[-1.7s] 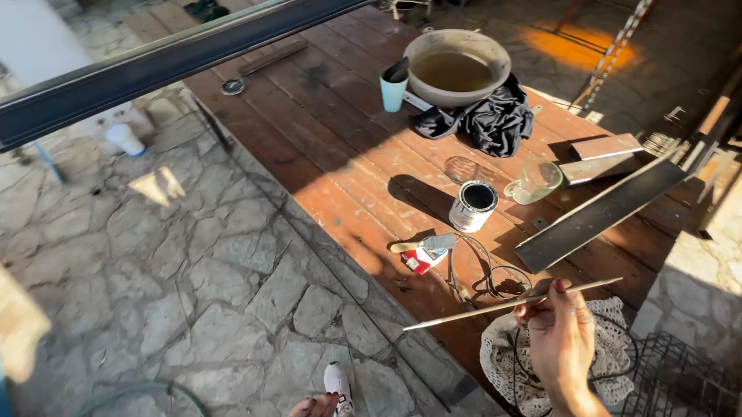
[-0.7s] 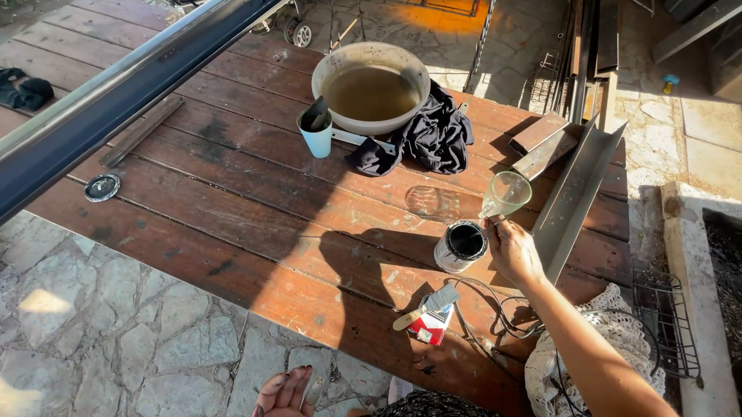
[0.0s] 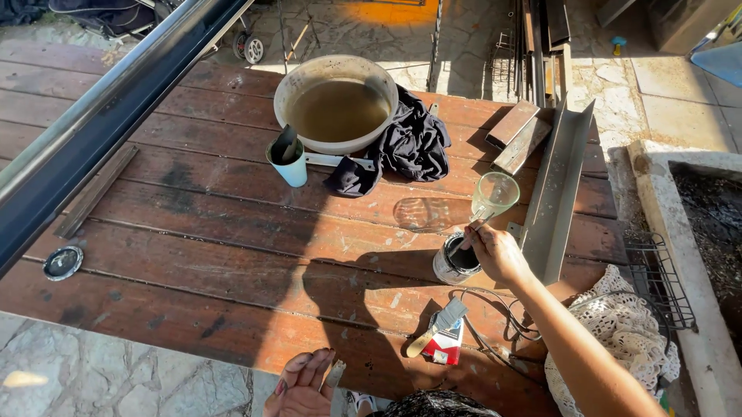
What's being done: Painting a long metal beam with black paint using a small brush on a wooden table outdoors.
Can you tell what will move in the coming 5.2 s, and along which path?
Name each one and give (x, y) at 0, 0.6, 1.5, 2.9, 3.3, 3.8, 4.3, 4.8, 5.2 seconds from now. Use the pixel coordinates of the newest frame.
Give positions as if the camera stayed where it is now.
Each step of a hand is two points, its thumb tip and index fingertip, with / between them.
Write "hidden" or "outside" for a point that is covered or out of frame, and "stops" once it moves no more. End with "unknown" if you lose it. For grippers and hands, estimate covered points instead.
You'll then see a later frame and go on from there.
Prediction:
thin stirring rod: (473, 231) (470, 227) (470, 237) (482, 231) (470, 238) (483, 229) (481, 244) (476, 237) (478, 243)
left hand: (280, 382)/(306, 354) (276, 354)/(301, 333) (282, 363)/(308, 342) (284, 355)/(312, 336) (289, 355)/(316, 338) (285, 360)/(313, 340) (423, 313)/(413, 290) (456, 327)/(432, 288) (427, 336)/(413, 308)
right hand: (467, 233)/(464, 244) (467, 230)/(459, 242) (469, 236)/(469, 247) (476, 234)/(486, 249) (466, 240)/(461, 249) (478, 233)/(487, 244) (475, 244)/(478, 260) (474, 240)/(470, 245) (474, 247)/(480, 257)

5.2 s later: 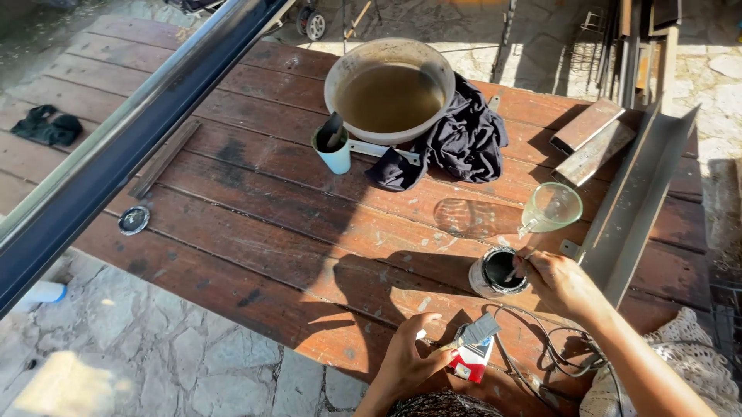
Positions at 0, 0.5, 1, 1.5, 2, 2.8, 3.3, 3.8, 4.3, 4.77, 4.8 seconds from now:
thin stirring rod: (524, 259) (515, 254) (522, 239) (524, 246) (515, 257) (527, 253) (525, 255) (516, 260) (549, 254) (602, 271) (596, 272)
left hand: (451, 350)/(442, 316) (445, 363)/(438, 329) (441, 366)/(428, 329) (440, 368)/(431, 333) (439, 369)/(432, 335) (437, 369)/(430, 335) (442, 370)/(432, 334) (440, 371)/(431, 335) (451, 356)/(435, 326) (460, 363)/(446, 350) (456, 362)/(446, 350)
right hand: (519, 262)/(524, 274) (517, 259)/(507, 264) (519, 247)/(522, 247) (519, 252)/(522, 254) (511, 260)/(531, 278) (521, 257)/(530, 266) (523, 257)/(528, 268) (512, 259)/(505, 269) (551, 252)/(551, 259) (621, 266)/(612, 275) (621, 267)/(611, 275)

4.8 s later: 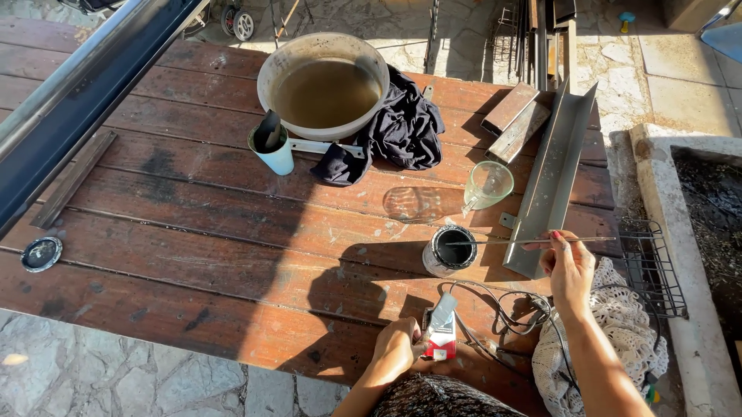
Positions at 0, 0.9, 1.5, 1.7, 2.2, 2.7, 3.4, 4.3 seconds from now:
thin stirring rod: (538, 241) (532, 252) (524, 253) (524, 252) (535, 254) (526, 252) (531, 262) (507, 255)
small wooden-handled paintbrush: (435, 323) (423, 318) (440, 314) (451, 323) (419, 279) (442, 263) (448, 266) (454, 268)
left hand: (426, 347)/(415, 338) (411, 333)/(407, 332) (426, 330)/(424, 324) (432, 337)/(441, 320) (405, 301)/(409, 304) (434, 280)/(432, 290) (441, 285)/(433, 292) (445, 288)/(442, 298)
right hand: (558, 233)/(551, 242) (546, 244)/(536, 252) (540, 245)/(531, 253) (541, 243)/(532, 252) (559, 247)/(548, 254) (561, 261)/(550, 263) (562, 273)/(552, 274) (538, 273)/(530, 266)

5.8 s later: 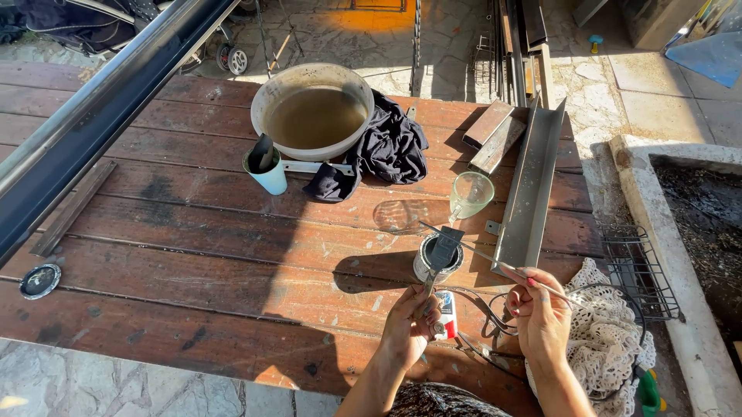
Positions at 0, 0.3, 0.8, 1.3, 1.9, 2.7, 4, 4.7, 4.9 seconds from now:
thin stirring rod: (501, 264) (494, 267) (538, 280) (509, 262) (493, 294) (494, 300) hidden hidden hidden
small wooden-handled paintbrush: (435, 269) (436, 272) (416, 265) (412, 266) (424, 274) (502, 279) (253, 294) (139, 202) (116, 171)
small can of black paint: (437, 259) (437, 259) (437, 259) (437, 259) (437, 259) (437, 259) outside outside (55, 386)
left hand: (427, 294)/(425, 297) (427, 295)/(426, 301) (412, 285)/(406, 297) (407, 289)/(404, 295) (420, 296)/(423, 302) (443, 297)/(407, 269) outside/(127, 416) outside/(22, 394) (47, 382)/(44, 364)
right hand: (532, 281)/(524, 277) (520, 281)/(514, 278) (566, 297)/(559, 292) (537, 278)/(530, 276) (522, 312)/(497, 280) (511, 298)/(500, 292) (262, 320)/(265, 308) (151, 182)/(151, 207) (120, 160)/(120, 157)

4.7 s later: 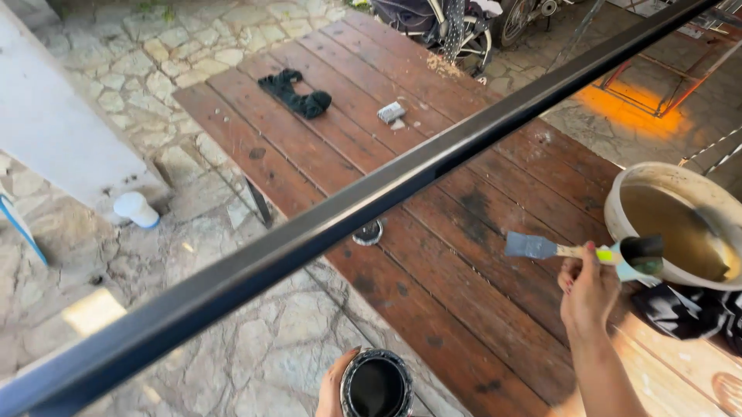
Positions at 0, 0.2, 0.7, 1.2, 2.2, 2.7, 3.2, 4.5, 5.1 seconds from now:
small wooden-handled paintbrush: (559, 250) (507, 191) (464, 164) (479, 152) (494, 147) (461, 171) (533, 140) (391, 249) (385, 246)
small can of black paint: (376, 387) (367, 343) (392, 276) (399, 270) (400, 283) (403, 286) (397, 280) (360, 259) (340, 259)
left hand: (381, 405)/(359, 344) (364, 339)/(353, 313) (400, 279)/(384, 265) (408, 275)/(387, 262) (405, 283)/(391, 276) (400, 290)/(390, 279) (407, 282)/(391, 271) (381, 300)/(353, 233) (357, 295)/(340, 237)
right hand: (590, 242)/(579, 266) (524, 186)/(520, 182) (474, 153)/(474, 162) (486, 144)/(476, 158) (503, 138)/(499, 139) (465, 167)/(455, 177) (551, 144)/(538, 136) (393, 248)/(401, 259) (396, 246)/(397, 241)

